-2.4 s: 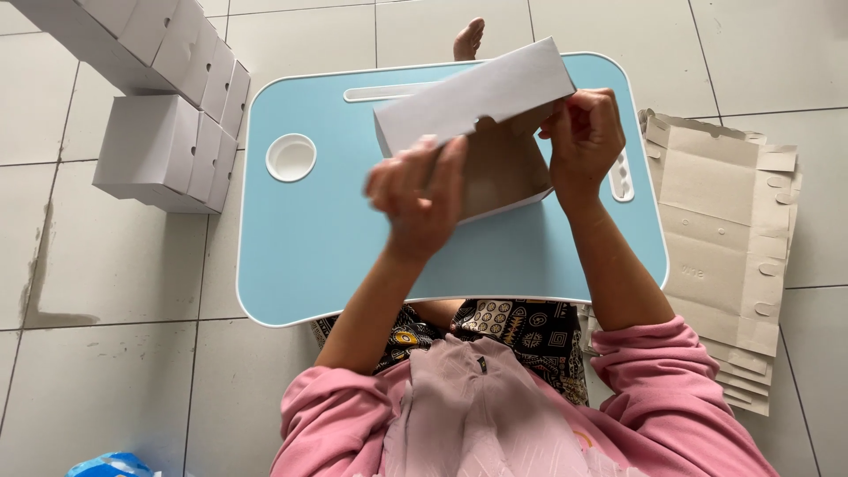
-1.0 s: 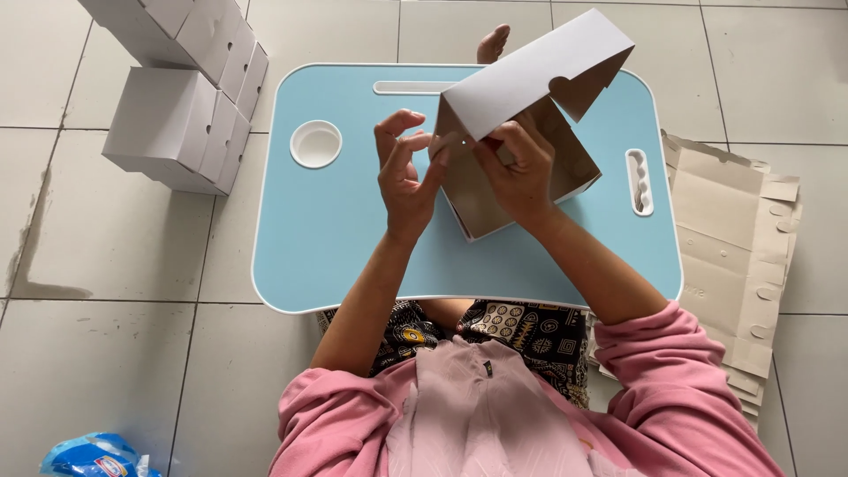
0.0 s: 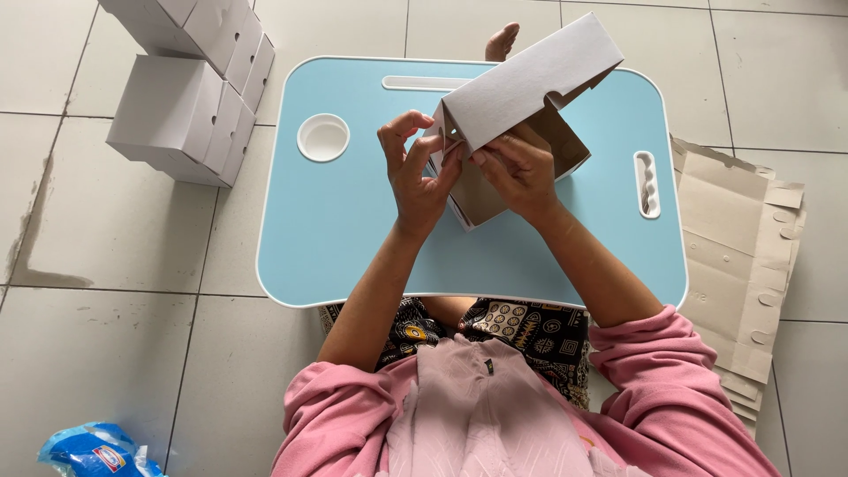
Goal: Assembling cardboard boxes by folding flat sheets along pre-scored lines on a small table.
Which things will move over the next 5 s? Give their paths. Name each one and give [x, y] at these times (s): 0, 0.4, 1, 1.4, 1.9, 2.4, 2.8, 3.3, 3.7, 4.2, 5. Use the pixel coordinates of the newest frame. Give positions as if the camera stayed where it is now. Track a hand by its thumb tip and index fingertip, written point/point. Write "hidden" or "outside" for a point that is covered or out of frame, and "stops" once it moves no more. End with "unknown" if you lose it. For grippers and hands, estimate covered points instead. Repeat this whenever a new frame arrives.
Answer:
white cardboard box: [517, 126] [518, 124] [524, 123] [514, 135] [480, 136] [486, 135] [490, 126] [489, 132] [483, 144] stops
left hand: [465, 146]/[455, 148] [466, 146]/[457, 151] [481, 167]/[469, 150] [490, 171]/[451, 119] [410, 103]/[387, 53] [422, 119]/[416, 79] [410, 102]/[409, 92] [407, 109]/[407, 88] [416, 128]/[420, 88] [403, 132]/[421, 86] [404, 115]/[422, 89]
right hand: [481, 157]/[476, 143] [482, 158]/[477, 144] [489, 153]/[481, 133] [487, 164]/[473, 178] [598, 122]/[616, 76] [566, 115]/[560, 96] [569, 109]/[555, 106] [562, 115]/[561, 106] [538, 134]/[549, 92] [539, 138]/[539, 103] [561, 125]/[538, 108]

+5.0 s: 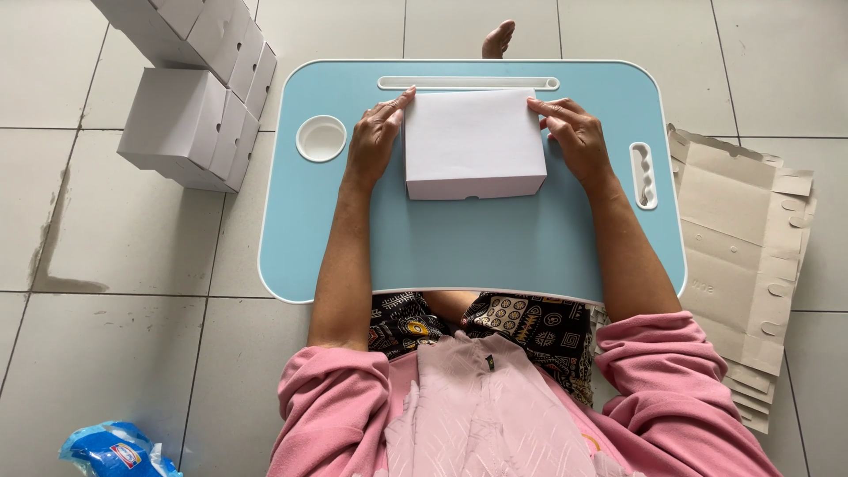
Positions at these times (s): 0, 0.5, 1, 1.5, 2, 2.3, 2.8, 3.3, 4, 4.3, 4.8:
white cardboard box: [474, 143] [472, 138] [436, 135] [213, 163] [160, 129] [176, 106] [189, 88] stops
left hand: [396, 117]/[413, 91] [418, 121]/[405, 84] [382, 132]/[358, 100] [160, 210]/[114, 193] [134, 164]/[101, 167] [142, 129]/[126, 141] [227, 109]/[185, 96] [413, 160]/[407, 126] [582, 170]/[583, 132] [582, 171]/[586, 134] [603, 190]/[614, 156]
right hand: [553, 120]/[530, 104] [530, 123]/[528, 92] [503, 114]/[494, 99] [322, 162]/[311, 154] [297, 195]/[285, 196] [299, 191]/[289, 192] [302, 193]/[293, 190] [457, 117]/[454, 95] [623, 191]/[664, 180] [607, 202]/[657, 184] [659, 245]/[665, 238]

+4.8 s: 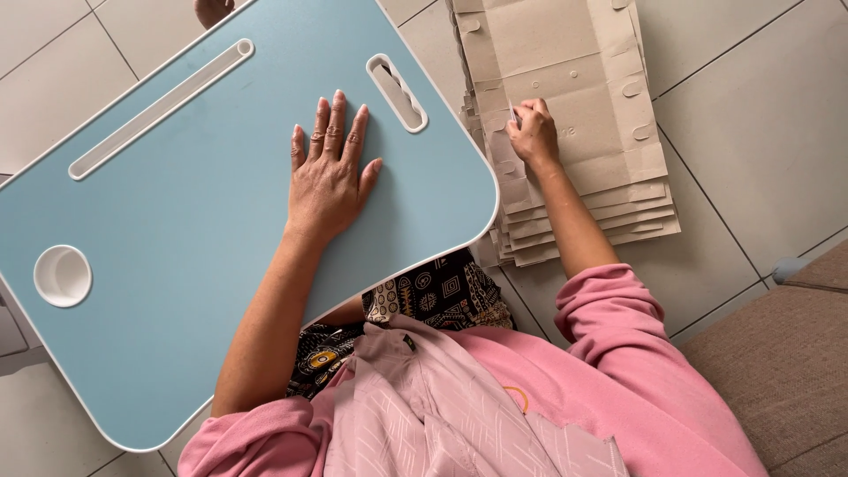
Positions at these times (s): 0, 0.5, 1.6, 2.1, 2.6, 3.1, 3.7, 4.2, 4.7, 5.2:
flat die-cut cardboard sheet: [562, 90] [518, 64] [33, 390] [94, 349] [80, 375] outside [80, 375] [92, 364] [113, 340] [74, 464]
left hand: [380, 160]/[365, 110] [344, 166]/[322, 117] [133, 245]/[35, 190] [330, 364]/[284, 311] [287, 371]/[257, 341] [239, 369]/[203, 352] [352, 326]/[323, 301] [305, 335]/[266, 315] [313, 323]/[284, 292] [277, 410]/[264, 391]
right hand: [509, 122]/[511, 110] [548, 63]/[540, 59] [243, 318]/[214, 294] [333, 317]/[314, 273] [381, 311]/[348, 286] [381, 250]/[362, 241] [339, 310]/[311, 292] [368, 305]/[353, 241] [369, 295]/[336, 231] [421, 298]/[389, 287]

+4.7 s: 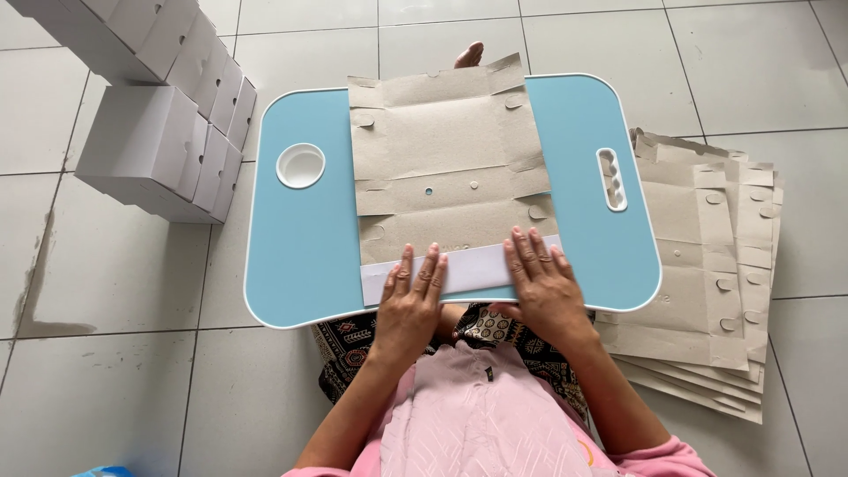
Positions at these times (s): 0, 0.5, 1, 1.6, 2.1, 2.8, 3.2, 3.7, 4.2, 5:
flat die-cut cardboard sheet: [453, 188] [462, 224] [469, 197] [464, 188] [470, 189] [470, 186] [469, 187] [470, 197] [467, 207] [463, 207]
left hand: [439, 299]/[445, 259] [402, 335]/[408, 313] [380, 233]/[343, 193] [480, 259]/[487, 228] [483, 260]/[492, 230] [414, 186]/[411, 162] [401, 179]/[406, 163] [384, 172]/[384, 168] [418, 178]/[422, 165] [439, 190]/[421, 155]
right hand: [491, 308]/[506, 243] [553, 328]/[539, 301] [567, 204]/[577, 195] [507, 208]/[485, 186] [479, 127]/[479, 102] [482, 121]/[481, 102] [480, 117]/[483, 108] [476, 129]/[494, 142] [475, 170]/[485, 173] [495, 166]/[515, 137]

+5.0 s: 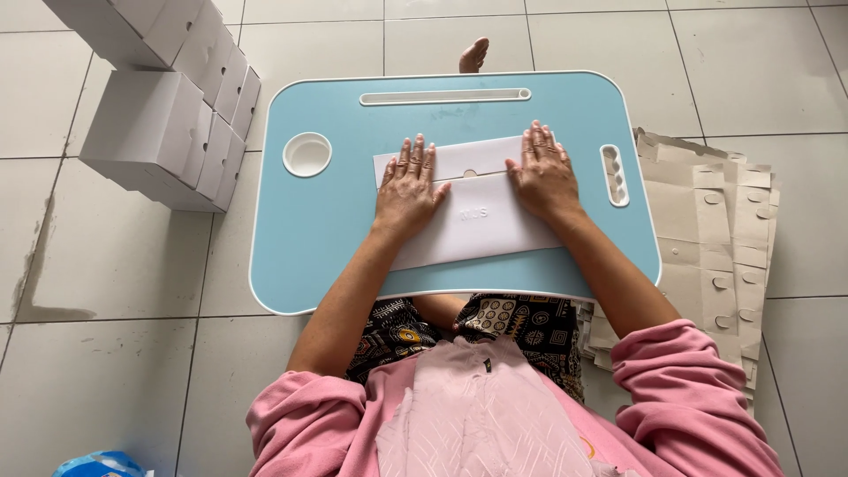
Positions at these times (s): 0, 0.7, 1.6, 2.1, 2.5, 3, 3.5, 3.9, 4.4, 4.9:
left hand: [449, 184]/[431, 149] [421, 206]/[395, 176] [450, 240]/[447, 220] [508, 184]/[504, 150] [507, 183]/[503, 149] [508, 183]/[505, 149] [502, 179]/[492, 146] [447, 182]/[422, 153] [456, 242]/[432, 209] [449, 238]/[425, 201]
right hand: [506, 162]/[526, 133] [514, 160]/[520, 133] [516, 159]/[522, 132] [520, 162]/[524, 138] [532, 237]/[534, 207] [509, 226]/[524, 191] [507, 160]/[516, 134] stops

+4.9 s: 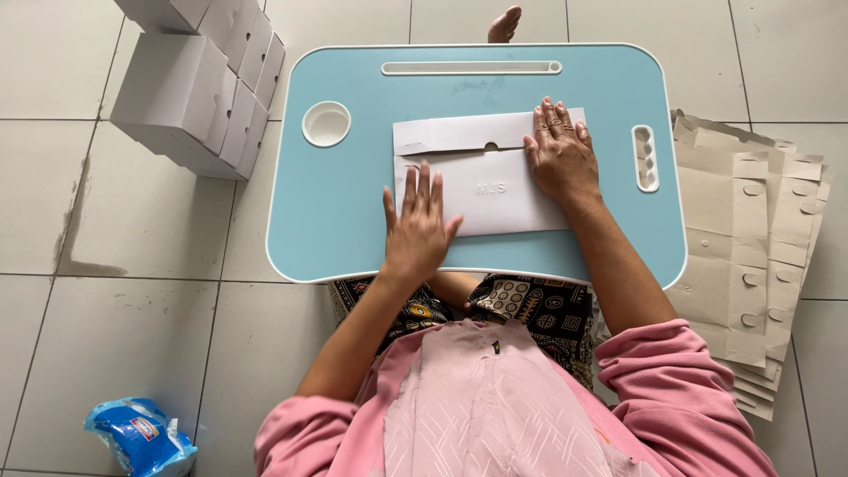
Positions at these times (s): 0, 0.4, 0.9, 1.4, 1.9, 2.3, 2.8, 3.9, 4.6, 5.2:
flat die-cut cardboard sheet: [490, 174] [493, 172] [490, 170] [499, 169] [491, 170] [492, 172] [492, 171] [494, 170] [503, 176] [499, 192]
left hand: [459, 215]/[436, 176] [469, 155]/[448, 123] [504, 153]/[501, 119] [465, 143]/[458, 108] [463, 144]/[458, 110] [511, 187]/[515, 150] [450, 225]/[445, 193] [443, 208]/[445, 184] [423, 201]/[406, 166] [437, 278]/[434, 266]
right hand: [527, 139]/[538, 109] [529, 139]/[540, 110] [527, 136]/[538, 106] [482, 150]/[486, 119] [527, 133]/[551, 103] [528, 133]/[551, 104] [527, 135]/[546, 105] [523, 153]/[536, 143] [541, 150]/[554, 147] [550, 287]/[555, 282]

